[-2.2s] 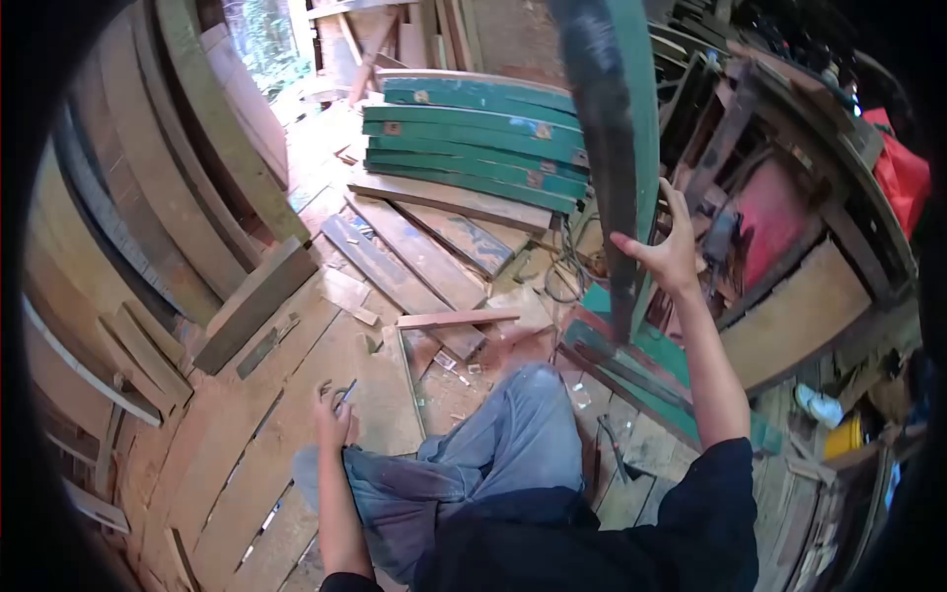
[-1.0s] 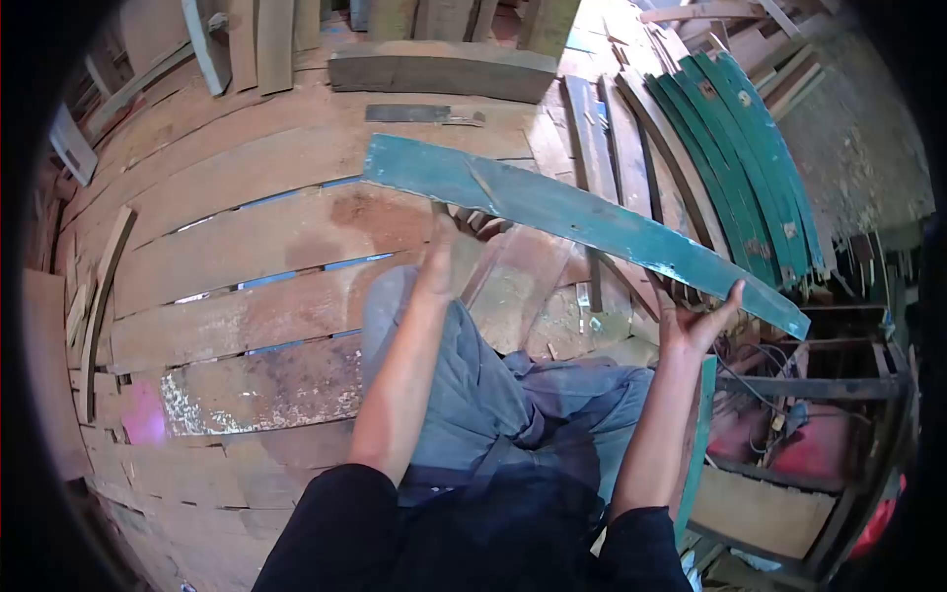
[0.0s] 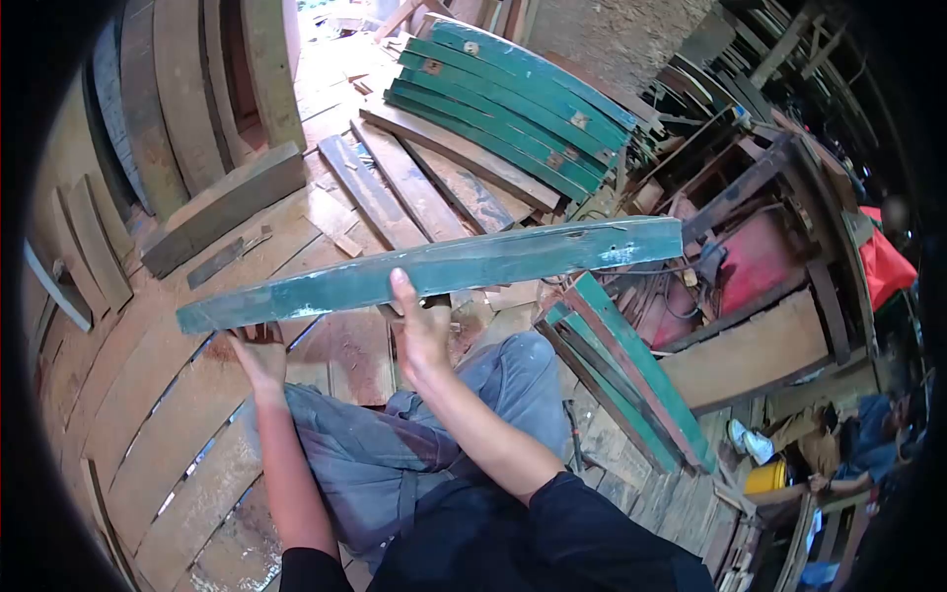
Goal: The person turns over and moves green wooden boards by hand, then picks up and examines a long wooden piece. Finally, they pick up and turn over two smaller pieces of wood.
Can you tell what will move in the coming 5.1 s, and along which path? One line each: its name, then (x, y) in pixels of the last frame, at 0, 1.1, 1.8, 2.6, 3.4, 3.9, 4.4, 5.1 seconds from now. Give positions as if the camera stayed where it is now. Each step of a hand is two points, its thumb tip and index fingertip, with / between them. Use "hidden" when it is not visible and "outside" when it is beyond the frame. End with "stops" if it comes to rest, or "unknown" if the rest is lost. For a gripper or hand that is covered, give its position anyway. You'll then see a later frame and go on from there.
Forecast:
green painted wooden board: (436, 269) (417, 285) (413, 322) (425, 292) (509, 113) (537, 120) (543, 59) (543, 59)
left hand: (223, 324)/(235, 307) (218, 336)/(236, 304) (260, 349)/(270, 309) (231, 325)/(248, 300) (402, 323)/(398, 304) (400, 321)/(398, 297) stops
right hand: (397, 273)/(410, 260) (517, 300)/(460, 278) (565, 306)/(533, 276) (492, 294)/(489, 284) (566, 115)/(560, 119) (573, 112)/(568, 115) (555, 44)/(553, 65) (632, 354)/(657, 327)

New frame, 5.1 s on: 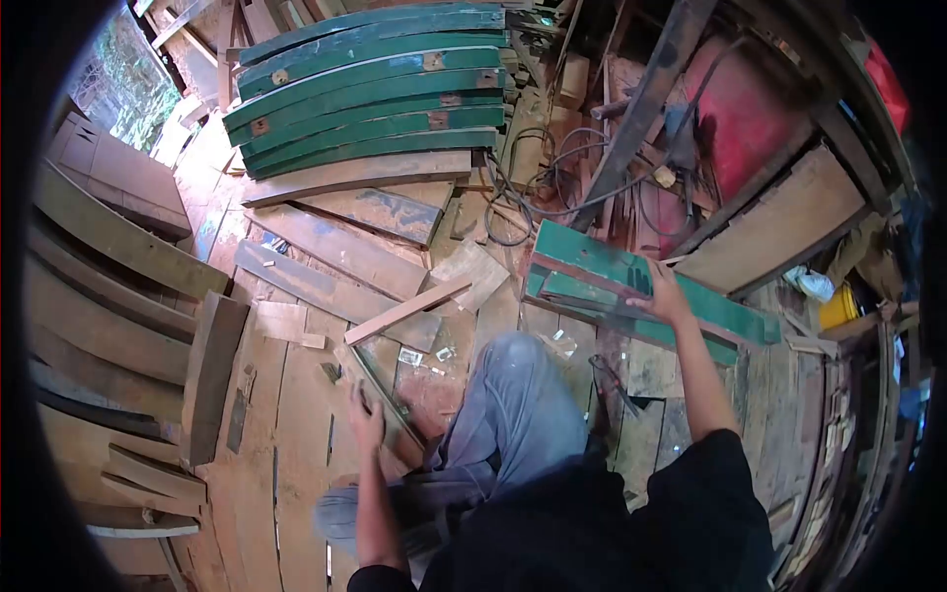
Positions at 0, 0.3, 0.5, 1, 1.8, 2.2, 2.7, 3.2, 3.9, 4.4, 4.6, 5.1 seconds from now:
green board with bare reddish edge: (651, 289) (652, 287) (652, 284) (704, 151) (400, 274) (325, 381) (334, 409) (368, 377) (425, 363) (457, 377) (464, 380) (432, 440)
left hand: (377, 400)/(365, 382) (277, 446)/(270, 429) (254, 490)/(249, 476) (242, 502)/(236, 490) (276, 508)/(270, 460) (253, 588)/(234, 548) outside/(209, 556) outside/(208, 556) outside/(206, 554) outside/(198, 557) outside/(206, 553) outside
right hand: (632, 303)/(649, 256) (632, 305)/(642, 253) (637, 300)/(642, 251) (707, 242)/(738, 185) (698, 261)/(565, 127) (574, 293)/(502, 231) (597, 425)/(489, 345) (520, 586)/(413, 508) (617, 506)/(510, 440) (662, 550)/(547, 490) (683, 576)/(566, 516) (748, 459)/(661, 353)

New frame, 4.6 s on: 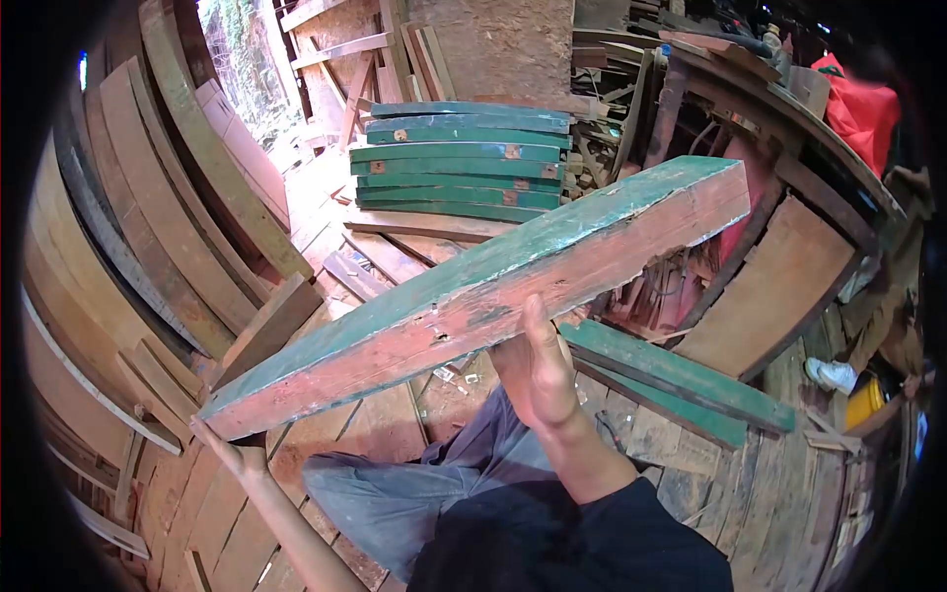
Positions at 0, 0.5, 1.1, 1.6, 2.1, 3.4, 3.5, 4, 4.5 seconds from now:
green board with bare reddish edge: (473, 303) (431, 344) (281, 400) (331, 385) (321, 408) (344, 420) (396, 394) (436, 361) (444, 319)
left hand: (192, 417)/(211, 393) (178, 459)/(182, 423) (174, 526)/(129, 432) (270, 476)/(233, 418) (248, 492)/(217, 438) (229, 479)/(217, 449) (212, 473)/(208, 451) (219, 464)/(215, 447) (272, 413)/(281, 401)
right hand: (537, 295)/(487, 264) (633, 327)/(570, 261) (616, 278)/(547, 240) (524, 322)/(494, 318) (544, 303)/(510, 295) (585, 323)/(534, 306) (571, 335)/(514, 317) (477, 366)/(440, 343) (462, 316)/(466, 308)

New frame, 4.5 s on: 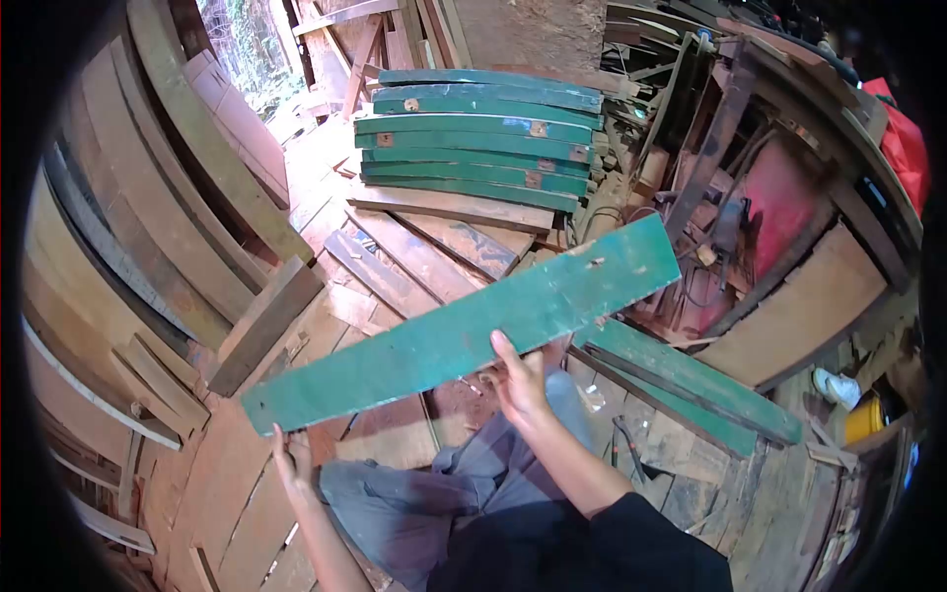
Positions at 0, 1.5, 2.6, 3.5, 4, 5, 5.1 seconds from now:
green board with bare reddish edge: (466, 332) (476, 109) (474, 93) (471, 98) (451, 98) stops
green board with dark weathered edge: (692, 377) (692, 377) (692, 377) (692, 377) (692, 377) (717, 343) (756, 332)
left hand: (272, 428)/(281, 413) (412, 389)/(396, 367) (412, 389)/(397, 368) (412, 390)/(397, 368) (417, 393)/(405, 369) (314, 394)/(316, 384) (322, 391)/(324, 382)
right hand: (493, 340)/(496, 326) (503, 105)/(503, 112) (491, 94)/(505, 74) (491, 108)/(507, 83) (594, 351)/(604, 322) (717, 366)/(741, 316) (744, 351)/(774, 302)

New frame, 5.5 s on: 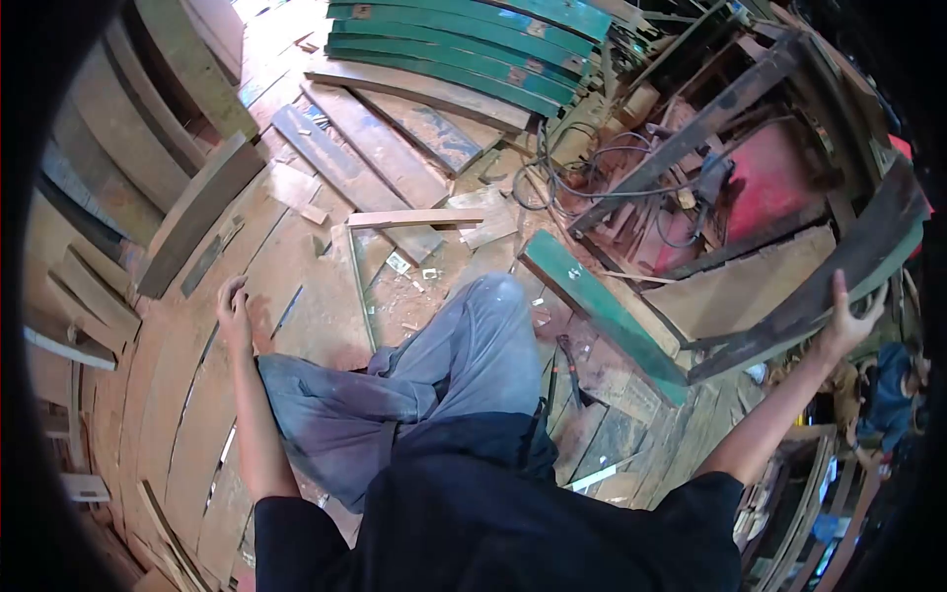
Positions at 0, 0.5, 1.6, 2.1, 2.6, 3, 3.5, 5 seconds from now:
green board with dark weathered edge: (829, 289) (611, 170) (338, 208) (314, 180) (356, 157) (298, 205) (311, 197) (337, 86)
left hand: (240, 290)/(244, 281) (246, 306)/(247, 297) (296, 323)/(281, 289) (252, 304)/(254, 298) (241, 308)/(248, 304) (245, 303)/(251, 300) (242, 299)/(251, 297) (234, 296)/(237, 294)

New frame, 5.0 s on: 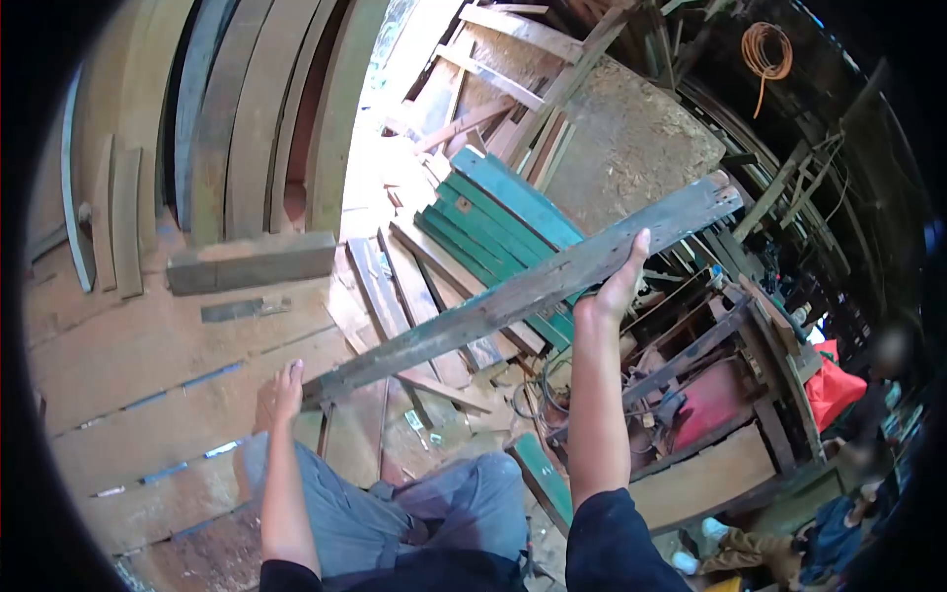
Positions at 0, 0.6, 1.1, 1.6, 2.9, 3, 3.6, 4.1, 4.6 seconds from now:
green board with dark weathered edge: (525, 293) (462, 161) (404, 159) (394, 165) (405, 257) (413, 260) (466, 117) (504, 204) (562, 178)
left hand: (302, 365)/(294, 365) (401, 228)/(399, 159) (363, 182)/(359, 132) (429, 147)/(398, 59) (460, 166)/(448, 82) (471, 175)/(449, 94) (512, 275)/(488, 160) outside (380, 407)/(368, 385)
right hand: (650, 237)/(628, 228) (523, 165)/(540, 144) (448, 165)/(431, 153) (395, 167)/(426, 151) (426, 362)/(425, 340) (415, 372)/(415, 347) (360, 351)/(427, 295) (489, 289)/(563, 242) (579, 248)/(626, 228)

